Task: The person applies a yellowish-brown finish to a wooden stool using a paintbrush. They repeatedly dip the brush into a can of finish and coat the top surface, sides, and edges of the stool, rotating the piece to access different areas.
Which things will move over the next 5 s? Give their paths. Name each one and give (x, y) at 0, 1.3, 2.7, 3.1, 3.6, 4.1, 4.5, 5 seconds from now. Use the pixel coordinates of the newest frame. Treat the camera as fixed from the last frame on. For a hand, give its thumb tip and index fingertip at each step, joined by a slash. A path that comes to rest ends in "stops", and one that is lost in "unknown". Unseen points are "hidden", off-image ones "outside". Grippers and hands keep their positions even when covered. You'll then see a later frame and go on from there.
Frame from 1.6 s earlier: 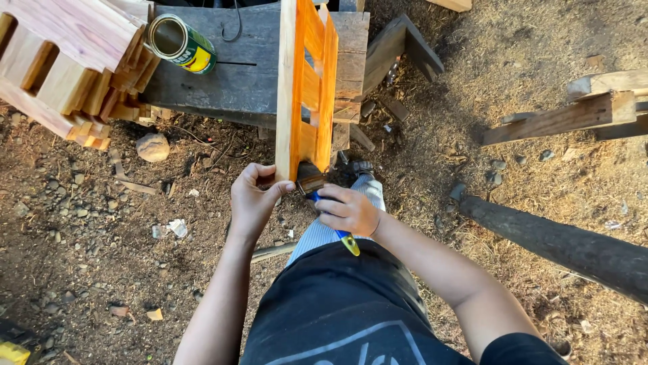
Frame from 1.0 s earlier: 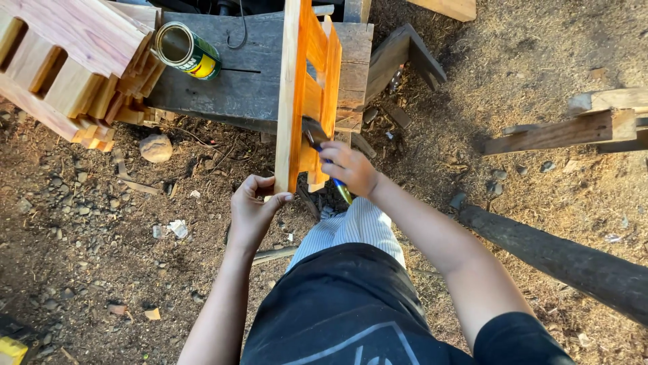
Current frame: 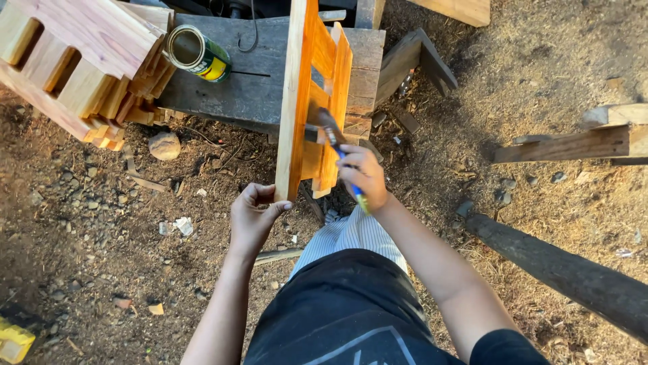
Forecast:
slatted wooden stool panel: (315, 99) (317, 103) (322, 102) (319, 101) (319, 95) (325, 90) (329, 86) (333, 85)
blue-handled paintbrush: (339, 150) (418, 150) (350, 150) (349, 146) (347, 142) (349, 140) (358, 133) (363, 76)
left hand: (290, 201)/(276, 191) (301, 206)/(287, 195) (304, 207)/(289, 197) (295, 202)/(282, 193) (298, 200)/(285, 191) (304, 195)/(291, 186) (310, 191)/(297, 182) (316, 194)/(301, 183)
right hand: (338, 176)/(342, 175) (419, 183)/(428, 166) (362, 170)/(357, 155) (367, 170)/(360, 153) (366, 166)/(359, 149) (360, 162)/(354, 143) (376, 158)/(368, 141) (374, 97)/(370, 84)

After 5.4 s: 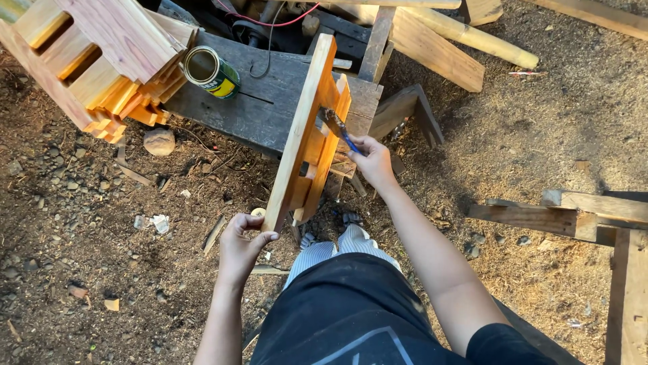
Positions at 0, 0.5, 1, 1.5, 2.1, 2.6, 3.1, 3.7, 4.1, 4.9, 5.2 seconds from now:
slatted wooden stool panel: (306, 139) (309, 136) (317, 133) (318, 136) (320, 140) (321, 149) (317, 153) (319, 156) (314, 155) (309, 148) (291, 146)
blue-handled paintbrush: (341, 132) (362, 115) (354, 106) (386, 93) (386, 46) (422, 106) (419, 154) (403, 157) (441, 56) (401, 28) (425, 89)
left hand: (277, 235)/(263, 227) (279, 232)/(266, 224) (285, 232)/(273, 219) (288, 234)/(277, 218) (275, 226)/(269, 210) (292, 243)/(282, 228) (307, 249)/(293, 237) (313, 255)/(298, 241) (301, 249)/(281, 235) (279, 234)/(258, 230) (237, 215)/(216, 208)
right hand: (349, 153)/(348, 139) (366, 141)/(368, 127) (361, 129)/(362, 109) (390, 116)/(392, 100) (375, 78)/(380, 77) (396, 122)/(398, 130) (392, 168)/(392, 172) (382, 174)/(383, 180) (421, 76)/(422, 77) (387, 59)/(389, 61) (407, 108)/(408, 119)

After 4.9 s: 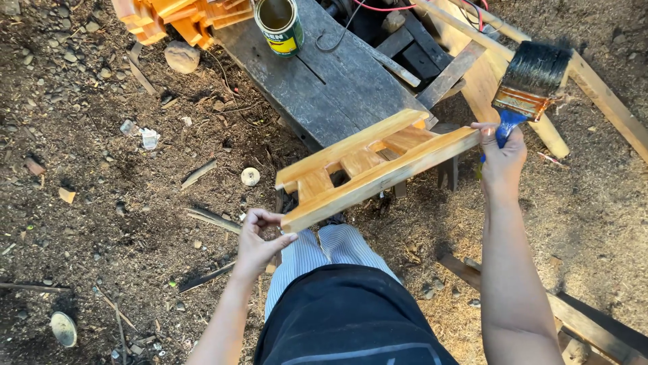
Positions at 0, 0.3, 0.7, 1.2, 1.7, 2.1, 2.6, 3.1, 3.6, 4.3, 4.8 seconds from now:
slatted wooden stool panel: (368, 167) (348, 154) (344, 163) (355, 172) (356, 170) (359, 168) stops
blue-handled paintbrush: (518, 106) (500, 170) (491, 188) (426, 187) (414, 187) (389, 191) (365, 184) (349, 190) (343, 166) (348, 177) (345, 191)
left hand: (297, 236)/(275, 219) (260, 195)/(241, 178) (258, 213)/(244, 198) (284, 232)/(280, 222) (296, 223)/(286, 211) (302, 219)/(288, 208) (298, 222)/(289, 209) (290, 213)/(288, 211) (287, 212)/(288, 211) (282, 213)/(287, 214) (281, 212)/(286, 215)
right hand: (487, 125)/(485, 126) (474, 177)/(467, 185) (470, 205)/(464, 207) (437, 219)/(440, 204) (441, 206)/(442, 195) (409, 200)/(414, 193) (372, 180)/(376, 173) (354, 196)/(354, 188) (341, 169)/(344, 163) (353, 177)/(361, 178) (348, 189)/(355, 188)

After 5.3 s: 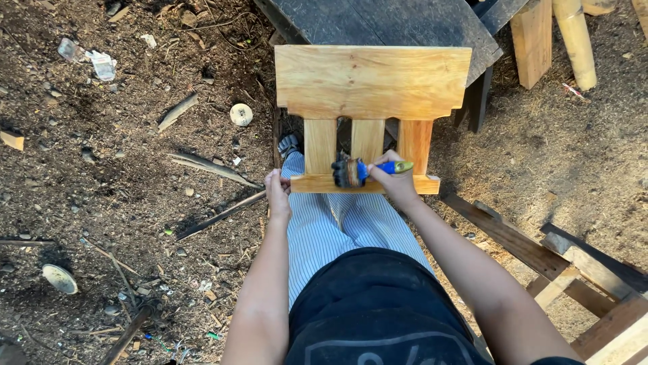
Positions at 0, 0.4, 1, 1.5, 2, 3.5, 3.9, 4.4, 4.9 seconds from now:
slatted wooden stool panel: (369, 117) (368, 115) (375, 109) (375, 109) (375, 109) (360, 117) (362, 121) (356, 123) (356, 121)
blue-handled paintbrush: (364, 171) (364, 166) (307, 182) (296, 179) (317, 184) (481, 167) (469, 159) (473, 159) (476, 166)
left hand: (274, 169)/(280, 171) (267, 171)/(279, 169) (243, 187)/(271, 176) (242, 192)/(273, 178) (242, 189)/(272, 177) (261, 177)/(279, 178) (267, 184)/(282, 182) stops
right hand: (367, 168)/(374, 167) (364, 161)/(373, 162) (308, 180)/(311, 174) (301, 183)/(301, 176) (320, 188)/(326, 186) (489, 160)/(496, 158) (469, 151)/(475, 149) (477, 149)/(484, 149) (471, 157)/(480, 158)

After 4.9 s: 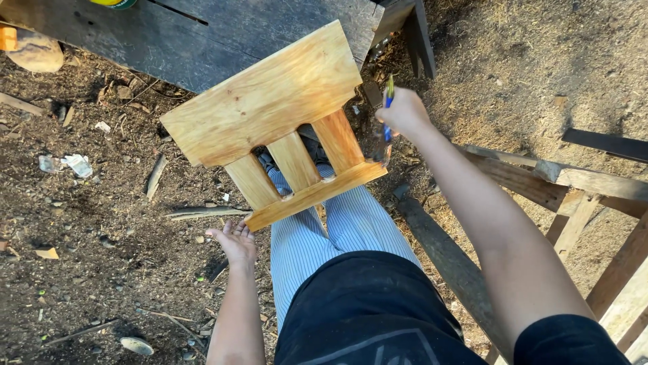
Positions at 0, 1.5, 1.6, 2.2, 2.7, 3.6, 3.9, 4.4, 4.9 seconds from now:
slatted wooden stool panel: (277, 129) (270, 130) (270, 130) (261, 133) (259, 139) (205, 137) (176, 131) (147, 146) (153, 136)
blue-handled paintbrush: (388, 124) (390, 112) (377, 130) (382, 143) (404, 120) (358, 100) (354, 98) (366, 67) (320, 57)
left hand: (206, 232)/(230, 221) (201, 231)/(227, 220) (200, 229)/(226, 219) (192, 233)/(217, 223) (174, 254)/(205, 238) outside/(56, 251) outside/(10, 240) outside/(3, 240) outside/(5, 232)
right hand: (379, 116)/(386, 113) (394, 108)/(402, 105) (378, 127)/(385, 126) (388, 139)/(393, 138) (420, 115)/(423, 116) (372, 95)/(379, 94) (369, 94)/(376, 96) (388, 62)/(389, 68) (318, 53)/(324, 63)

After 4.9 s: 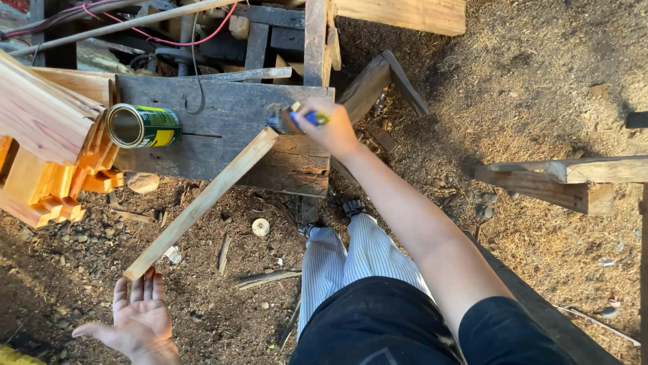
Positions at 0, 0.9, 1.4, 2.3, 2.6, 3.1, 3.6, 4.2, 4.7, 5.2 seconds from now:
slatted wooden stool panel: (202, 203) (275, 201) (283, 200) (250, 213) (244, 216) (239, 216) (212, 189) (178, 194) (162, 194) (155, 201)
blue-handled paintbrush: (297, 120) (320, 130) (323, 137) (245, 158) (234, 166) (221, 127) (271, 194) (240, 174) (195, 222) (223, 228)
left hand: (73, 336)/(122, 282) (172, 327)/(214, 301) (199, 320)/(232, 295) (179, 336)/(214, 301) (175, 338)/(210, 302) (168, 326)/(197, 298) (130, 289)/(153, 264) (91, 289)/(122, 257) (86, 281)/(115, 250) (89, 278)/(117, 250)
right hand: (295, 117)/(301, 123) (323, 129)/(327, 122) (323, 138)/(324, 132) (242, 151)/(243, 141) (230, 161)/(232, 158) (222, 116)/(227, 113) (271, 194)/(273, 191) (238, 179)/(241, 176) (201, 232)/(197, 229) (223, 226)/(224, 222)

